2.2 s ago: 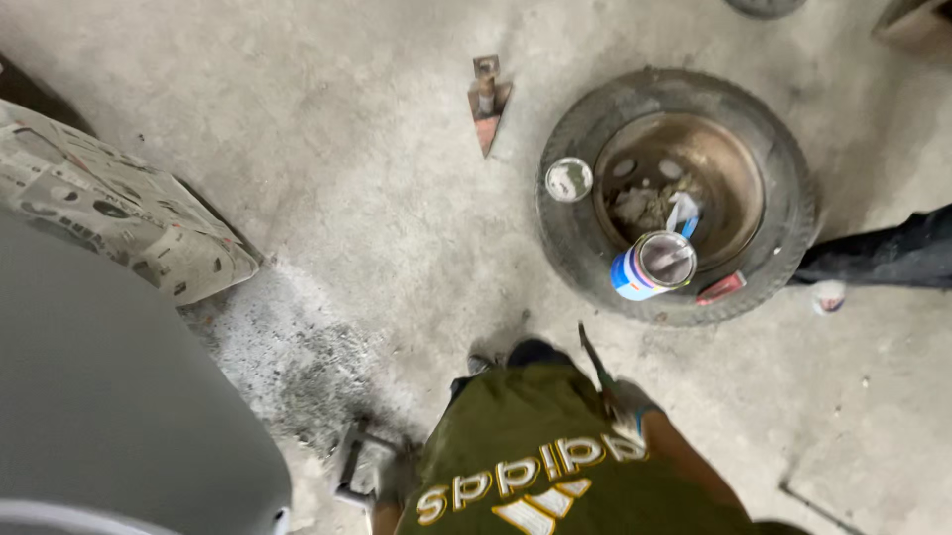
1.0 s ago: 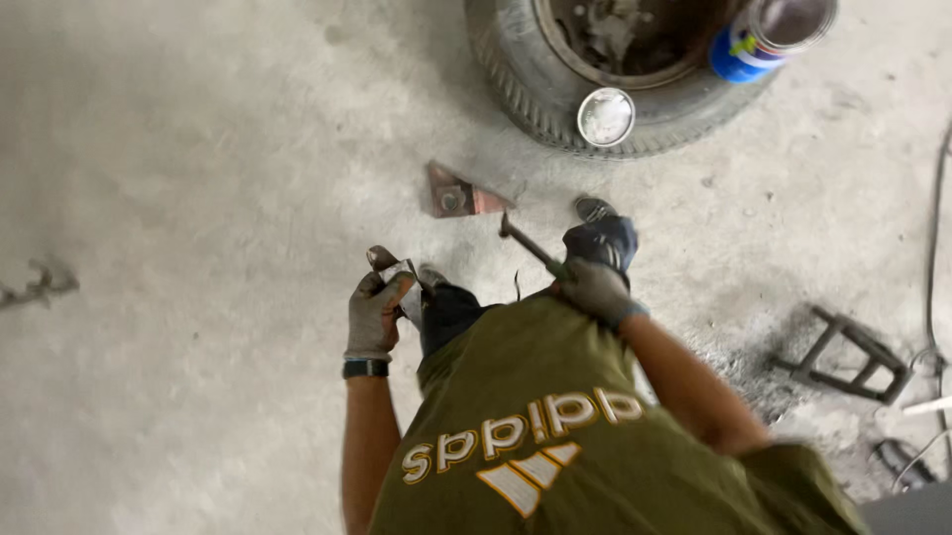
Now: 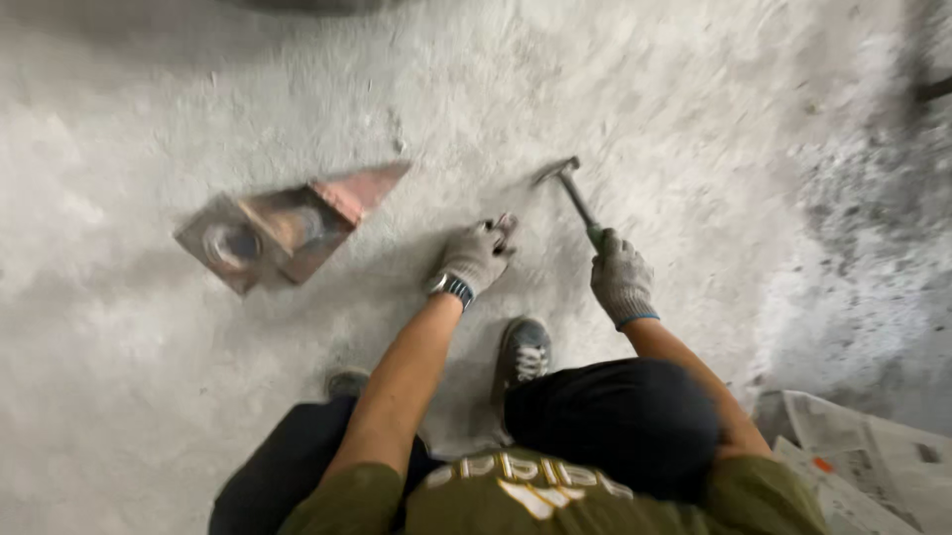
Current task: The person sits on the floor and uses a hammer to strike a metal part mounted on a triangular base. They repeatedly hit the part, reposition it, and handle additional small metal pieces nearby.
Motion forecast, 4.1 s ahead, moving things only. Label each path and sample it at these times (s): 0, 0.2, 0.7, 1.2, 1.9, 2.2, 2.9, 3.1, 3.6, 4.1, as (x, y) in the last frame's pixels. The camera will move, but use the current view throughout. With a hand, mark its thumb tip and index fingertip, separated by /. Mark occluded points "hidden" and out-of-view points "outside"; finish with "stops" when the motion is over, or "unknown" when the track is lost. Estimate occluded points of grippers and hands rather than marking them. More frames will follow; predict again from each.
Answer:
hammer with green handle: (586, 217) (613, 230) (602, 255) stops
small gray sheet metal plate: (413, 295) (414, 235) (416, 160) (390, 245) (364, 279) (377, 258) (385, 259) (382, 253) (286, 229) (264, 222)
brass-tinted winged hinge half: (506, 224) (531, 199) (514, 199) (514, 199) (514, 199) (509, 207) (506, 140) stops
dark rectangular hinge half: hidden (524, 225) (489, 219) stops
rusty anvil stand with triangular base: (290, 227) (290, 227) (290, 227) (290, 227) (290, 227) (290, 227) (290, 227) (290, 227) (290, 227) (304, 203)
left hand: (514, 242)/(501, 235) (519, 233)/(508, 218) (452, 216)/(442, 170) (392, 257)/(397, 232) (389, 307)/(375, 279) (386, 284)/(384, 259) (394, 283)/(391, 262) (391, 281)/(385, 252) (309, 246)/(313, 236) (292, 237)/(291, 222)
right hand: (596, 249)/(607, 225) (608, 276)/(619, 256) (519, 88)/(532, 69) (468, 162)/(459, 124) (547, 216)/(508, 173) (522, 224)/(501, 191) (528, 152)/(550, 138) (508, 222)/(545, 231) (572, 216)/(597, 212) (318, 230)/(270, 146)

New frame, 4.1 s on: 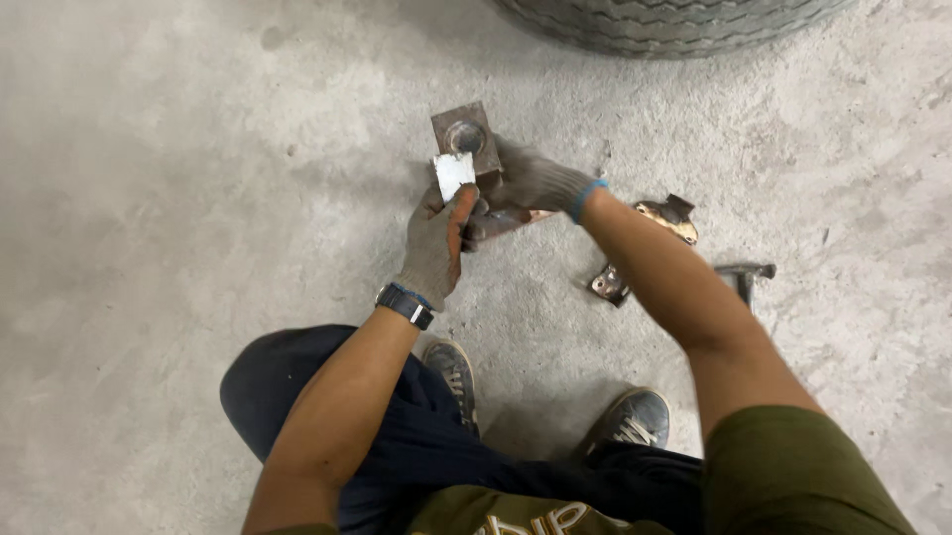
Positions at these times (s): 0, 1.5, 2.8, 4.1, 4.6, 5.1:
hammer with green handle: (745, 290) (745, 290) (597, 236) (538, 232) (533, 223) (603, 248)
small gray sheet metal plate: (454, 174) (470, 193) (484, 193) (480, 193) (464, 187) (486, 195)
left hand: (470, 189)/(470, 186) (482, 206)/(478, 197) (492, 205)/(492, 192) (487, 203)/(494, 195) (472, 194)/(479, 180) (493, 210)/(499, 200)
right hand: (484, 204)/(477, 133) (736, 318)/(767, 346) (587, 261)/(591, 252) (532, 263)/(561, 243) (522, 246)/(541, 237) (578, 274)/(589, 285)

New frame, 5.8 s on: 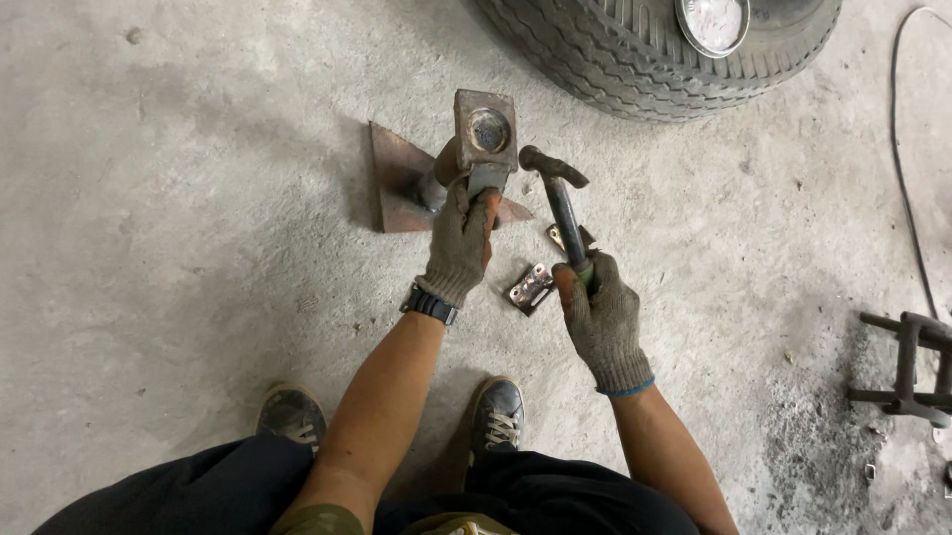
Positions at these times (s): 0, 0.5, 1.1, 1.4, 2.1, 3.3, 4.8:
hammer with green handle: (570, 238) (568, 236) (623, 266) (603, 283) (609, 261) (565, 222) (702, 178)
small gray sheet metal plate: (488, 180) (486, 178) (498, 199) (515, 135) (488, 129) (501, 134) (498, 138)
left hand: (490, 194)/(487, 188) (493, 190)/(490, 190) (493, 199)/(495, 191) (509, 146)/(482, 96) (496, 62)/(450, 44) (517, 52)/(469, 80) (512, 70)/(463, 105)
right hand: (559, 271)/(576, 267) (567, 269)/(577, 267) (618, 287)/(605, 293) (597, 299)/(581, 311) (605, 286)/(596, 300) (565, 230)/(557, 245) (690, 216)/(668, 212)

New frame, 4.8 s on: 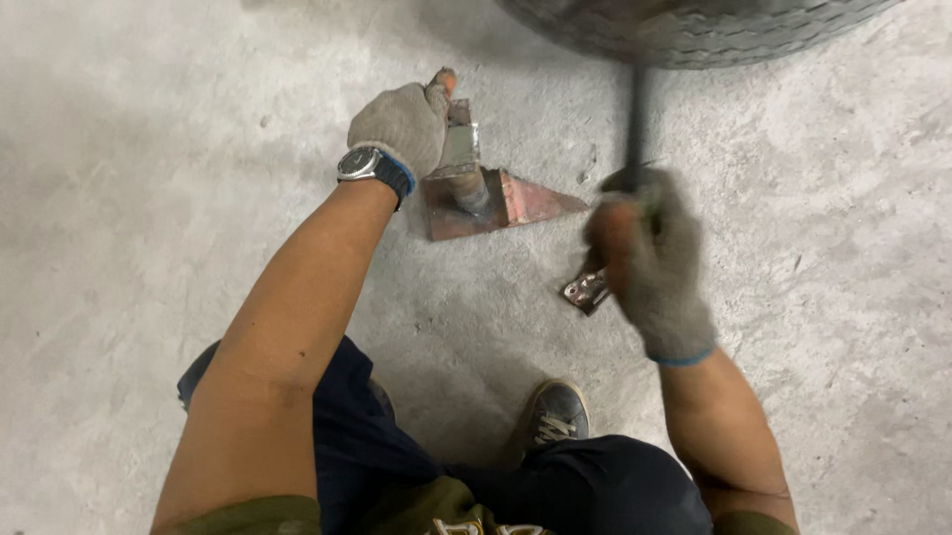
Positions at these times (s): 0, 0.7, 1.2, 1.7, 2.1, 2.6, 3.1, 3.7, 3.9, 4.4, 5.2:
hammer with green handle: (635, 149) (551, 237) (576, 208) (770, 197) (586, 214) (540, 204) (776, 183) (603, 166) (554, 192) (590, 206) (506, 242)
small gray sheet metal plate: (460, 144) (458, 139) (465, 123) (458, 139) (457, 140) (465, 113) (458, 139) (459, 138) (457, 139) (455, 142) (449, 133)
left hand: (444, 79)/(424, 121) (449, 72)/(427, 104) (449, 68)/(431, 104) (445, 101)/(427, 91) (438, 107)/(443, 58) (452, 70)/(432, 90) (444, 86)/(425, 98) (446, 87)/(426, 114) (443, 88)/(424, 114) (440, 104)/(430, 85) (437, 107)/(424, 80)
right hand: (618, 199)/(607, 196) (547, 261)/(545, 267) (529, 242)/(539, 248) (705, 228)/(665, 215) (552, 236)/(558, 253) (537, 221)/(539, 234) (674, 178)/(642, 192) (543, 198)/(541, 218) (540, 218)/(543, 229) (554, 238)/(558, 249) (498, 265)/(508, 262)

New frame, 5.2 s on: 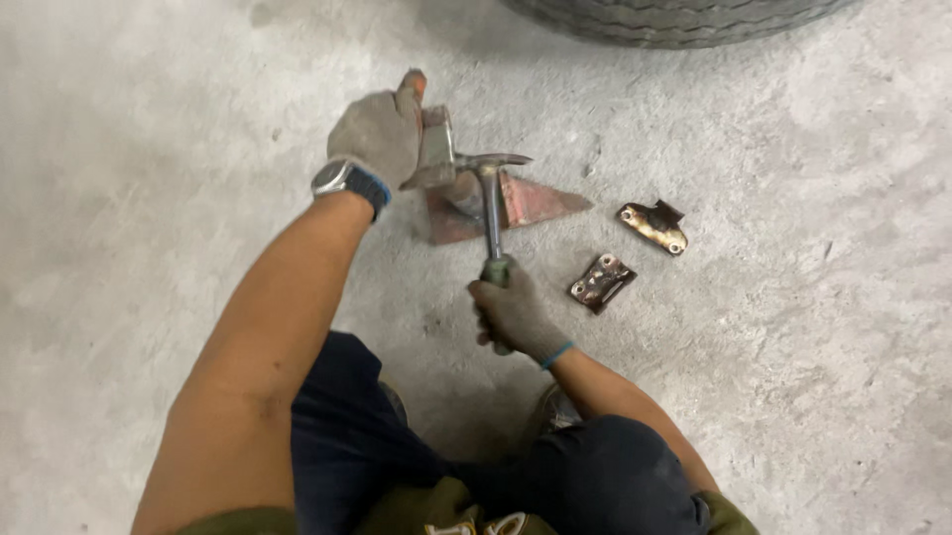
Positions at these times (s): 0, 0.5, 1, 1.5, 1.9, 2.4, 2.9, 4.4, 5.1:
hammer with green handle: (494, 250) (520, 226) (569, 203) (504, 235) (658, 344) outside (519, 374) (511, 247) (465, 241)
small gray sheet metal plate: (434, 144) (439, 152) (438, 151) (441, 152) (339, 112) outside (406, 84) (435, 139) (432, 142)
left hand: (419, 120)/(406, 94) (421, 115)/(413, 82) (417, 97)/(405, 131) (422, 110)/(412, 113) (337, 71)/(386, 130) outside (396, 37)/(381, 38) (421, 80)/(404, 111) (418, 90)/(406, 131)
right hand: (487, 273)/(498, 270) (502, 251)/(511, 250) (520, 236)/(527, 237) (482, 255)/(493, 258) (619, 378)/(631, 374) (813, 480)/(806, 439) (483, 409)/(485, 387) (487, 287)/(507, 285) (467, 256)/(479, 256)

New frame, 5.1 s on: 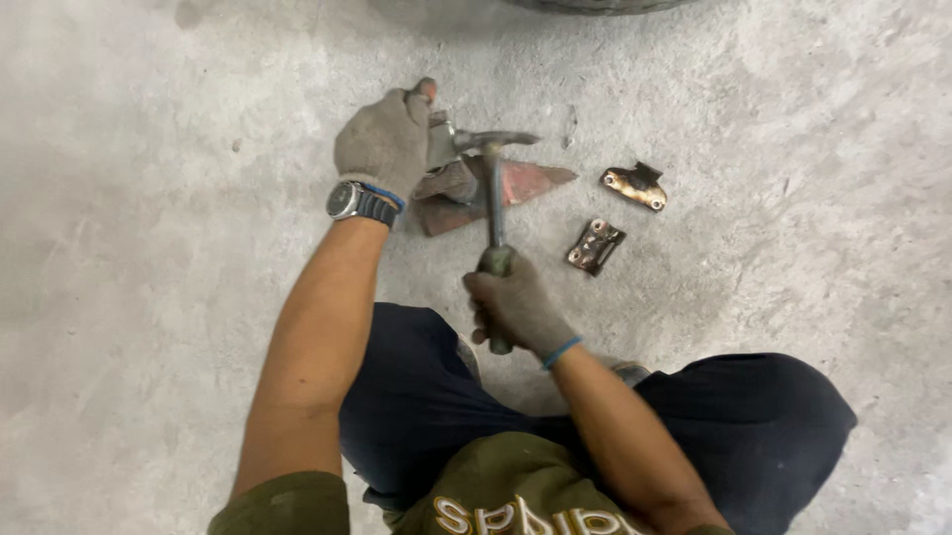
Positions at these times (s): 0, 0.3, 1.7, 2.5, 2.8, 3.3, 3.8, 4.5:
hammer with green handle: (497, 238) (660, 180) (662, 247) (566, 273) (564, 267) (553, 275) (552, 274) (512, 243)
small gray sheet metal plate: (440, 144) (445, 154) (387, 114) (424, 171) (448, 151) (442, 147) (439, 151) (448, 148)
left hand: (424, 97)/(411, 136) (424, 96)/(412, 121) (390, 75)/(375, 105) (418, 185)/(390, 131) (433, 151)/(418, 105) (426, 156)/(389, 102) (422, 163)/(395, 116) (429, 97)/(406, 118)
right hand: (503, 251)/(511, 249) (577, 200)/(578, 209) (624, 253)/(616, 263) (544, 285)/(543, 285) (536, 283)/(543, 288) (527, 292)/(533, 295) (524, 298)/(530, 294) (489, 272)/(500, 274)

